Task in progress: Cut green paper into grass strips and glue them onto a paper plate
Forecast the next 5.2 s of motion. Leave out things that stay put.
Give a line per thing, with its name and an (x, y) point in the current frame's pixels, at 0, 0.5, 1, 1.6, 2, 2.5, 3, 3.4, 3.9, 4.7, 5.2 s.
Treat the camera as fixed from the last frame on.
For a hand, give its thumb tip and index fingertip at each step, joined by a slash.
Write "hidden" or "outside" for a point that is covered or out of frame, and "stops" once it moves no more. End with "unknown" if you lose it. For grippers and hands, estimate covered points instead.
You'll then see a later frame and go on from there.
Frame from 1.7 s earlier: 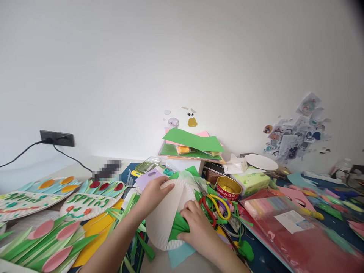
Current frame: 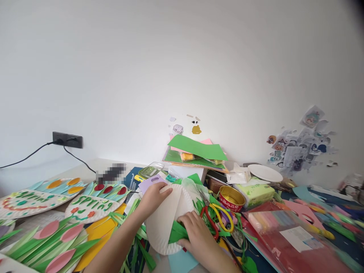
white paper plate with half-plate pocket: (172, 219) (171, 220) (163, 210) (167, 192) (161, 206) (178, 236) stops
bunch of green paper leaves: (179, 231) (179, 234) (176, 239) (175, 250) hidden hidden hidden hidden hidden hidden hidden
green paper grass strip: hidden hidden hidden hidden hidden (198, 204) (188, 213) (177, 201) (170, 187) (163, 188) (155, 178)
lilac paper with petal cutouts: (151, 183) (151, 183) (151, 183) (151, 183) (151, 183) (151, 183) (151, 183) (151, 183) (151, 183) (141, 176) (147, 167)
white tissue: (191, 187) (191, 187) (191, 187) (191, 187) (191, 187) (191, 187) (191, 187) (191, 187) (195, 183) (204, 178) (209, 182)
green paper offcut sheet: (193, 179) (193, 179) (193, 179) (193, 179) (193, 179) (193, 179) (193, 179) (193, 179) (188, 191) (195, 180) (196, 181)
left hand: (171, 187)/(170, 191) (171, 188)/(170, 192) (162, 181)/(162, 185) (154, 172)/(153, 178) (158, 173)/(159, 181) (179, 220)/(174, 224) (189, 207)/(187, 214) (170, 194)/(173, 200) (167, 187)/(167, 194) (145, 189)/(151, 190) (142, 181)/(147, 179)
right hand: (179, 244)/(178, 226) (178, 247)/(178, 229) (182, 254)/(182, 243) (183, 258)/(185, 261) (189, 232)/(187, 240) (205, 204)/(206, 212) (191, 211)/(193, 218) (187, 205)/(185, 196) (208, 183)/(204, 181) (197, 195)/(191, 200) (197, 205)/(195, 207)

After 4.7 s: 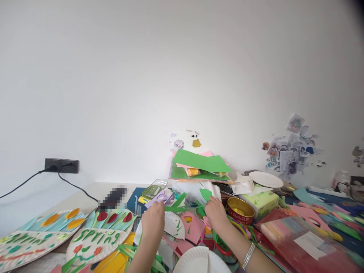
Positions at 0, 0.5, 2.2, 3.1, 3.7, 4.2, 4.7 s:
white paper plate with half-plate pocket: (202, 264) (202, 264) hidden outside stops
green paper grass strip: (173, 209) (166, 198) hidden hidden hidden hidden hidden
lilac paper with petal cutouts: (160, 199) (163, 188) (166, 190) stops
yellow-handled scissors: (240, 233) (240, 233) (240, 233) (220, 225) (212, 212) (210, 211) (211, 216)
red-handled scissors: (225, 240) (225, 240) (225, 240) (214, 235) (208, 231) (209, 231) hidden
small purple paper petals: hidden hidden hidden hidden (234, 222) (246, 212) (168, 209)
left hand: (155, 212)/(161, 212) (153, 203)/(157, 200) unknown
right hand: (209, 212)/(203, 218) (211, 223)/(209, 226) (244, 269)/(227, 252) (225, 226)/(220, 213) (236, 228)/(237, 220) (247, 212)/(239, 208) (165, 213)/(163, 210)

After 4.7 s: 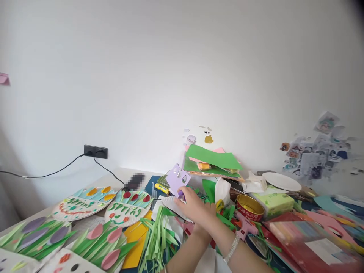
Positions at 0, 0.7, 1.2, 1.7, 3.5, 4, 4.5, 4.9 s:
green paper grass strip: hidden hidden hidden hidden hidden (196, 181) (207, 187) (203, 187)
pink hot glue gun: (246, 225) (246, 225) (242, 221) hidden (232, 197) (233, 197) (224, 200) (223, 201)
yellow-handled scissors: (219, 206) (219, 204) (217, 204) (212, 197) stops
red-handled scissors: hidden hidden (217, 218) (213, 218) (211, 204) stops
small purple paper petals: (181, 194) (175, 199) stops
left hand: (215, 212)/(214, 209) (213, 213)/(212, 210) (211, 207)/(210, 208) (202, 205)/(205, 203) unknown
right hand: (178, 197)/(176, 194) (192, 192)/(190, 196) (237, 220)/(242, 227) unknown

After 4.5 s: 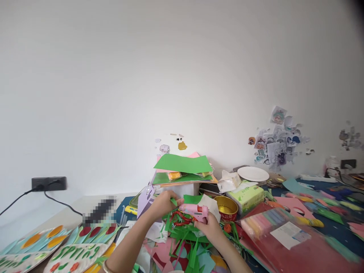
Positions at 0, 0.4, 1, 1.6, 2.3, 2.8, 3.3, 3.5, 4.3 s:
green paper grass strip: (173, 202) (168, 203) (168, 196) (193, 233) (189, 231) (168, 221) (168, 232) (168, 230) (168, 224)
pink hot glue gun: (195, 211) (193, 213) (194, 212) (212, 200) (229, 195) (207, 208) (195, 224) (195, 226) (202, 215)
left hand: (185, 199)/(179, 206) (180, 204)/(178, 208) (175, 196)/(172, 199) (198, 246)/(197, 226) (193, 236)/(196, 226) (169, 222)/(167, 213) (165, 230)/(172, 236) (167, 229)/(169, 240) (165, 227)/(164, 236)
right hand: (196, 223)/(193, 215) (195, 224)/(190, 213) (195, 224)/(191, 217) (209, 204)/(208, 205) (224, 197)/(223, 193) (200, 213)/(199, 209) (190, 226)/(189, 228) (190, 229)/(190, 231) (205, 212)/(197, 222)

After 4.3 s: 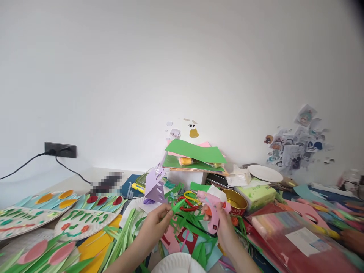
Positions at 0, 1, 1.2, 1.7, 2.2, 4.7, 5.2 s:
green paper grass strip: (177, 206) (172, 202) (174, 204) (175, 206) (175, 205) (186, 224) (183, 226)
pink hot glue gun: (214, 204) (208, 204) (208, 210) (206, 211) hidden (202, 210) (202, 211)
left hand: (175, 208)/(172, 217) (169, 206)/(167, 214) (170, 208)/(168, 216) (172, 209)/(170, 218) (172, 209)/(170, 217) (177, 223)/(177, 233) (177, 231)/(178, 231)
right hand: (218, 202)/(206, 209) (204, 211)/(200, 210) (204, 210)/(203, 226) (201, 211)/(202, 222) unknown

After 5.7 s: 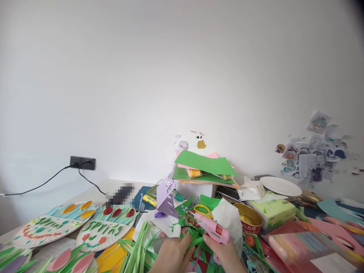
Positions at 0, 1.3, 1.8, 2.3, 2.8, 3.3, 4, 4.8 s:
green paper grass strip: (196, 241) (190, 236) (191, 230) (185, 222) (190, 227) (189, 229) stops
left hand: (189, 247)/(190, 247) (197, 238)/(192, 244) (186, 226)/(185, 235) (185, 220)/(183, 232) (187, 226)/(185, 236) (187, 228)/(185, 236) stops
right hand: (206, 233)/(207, 233) (204, 235)/(203, 226) (213, 227)/(207, 226) unknown

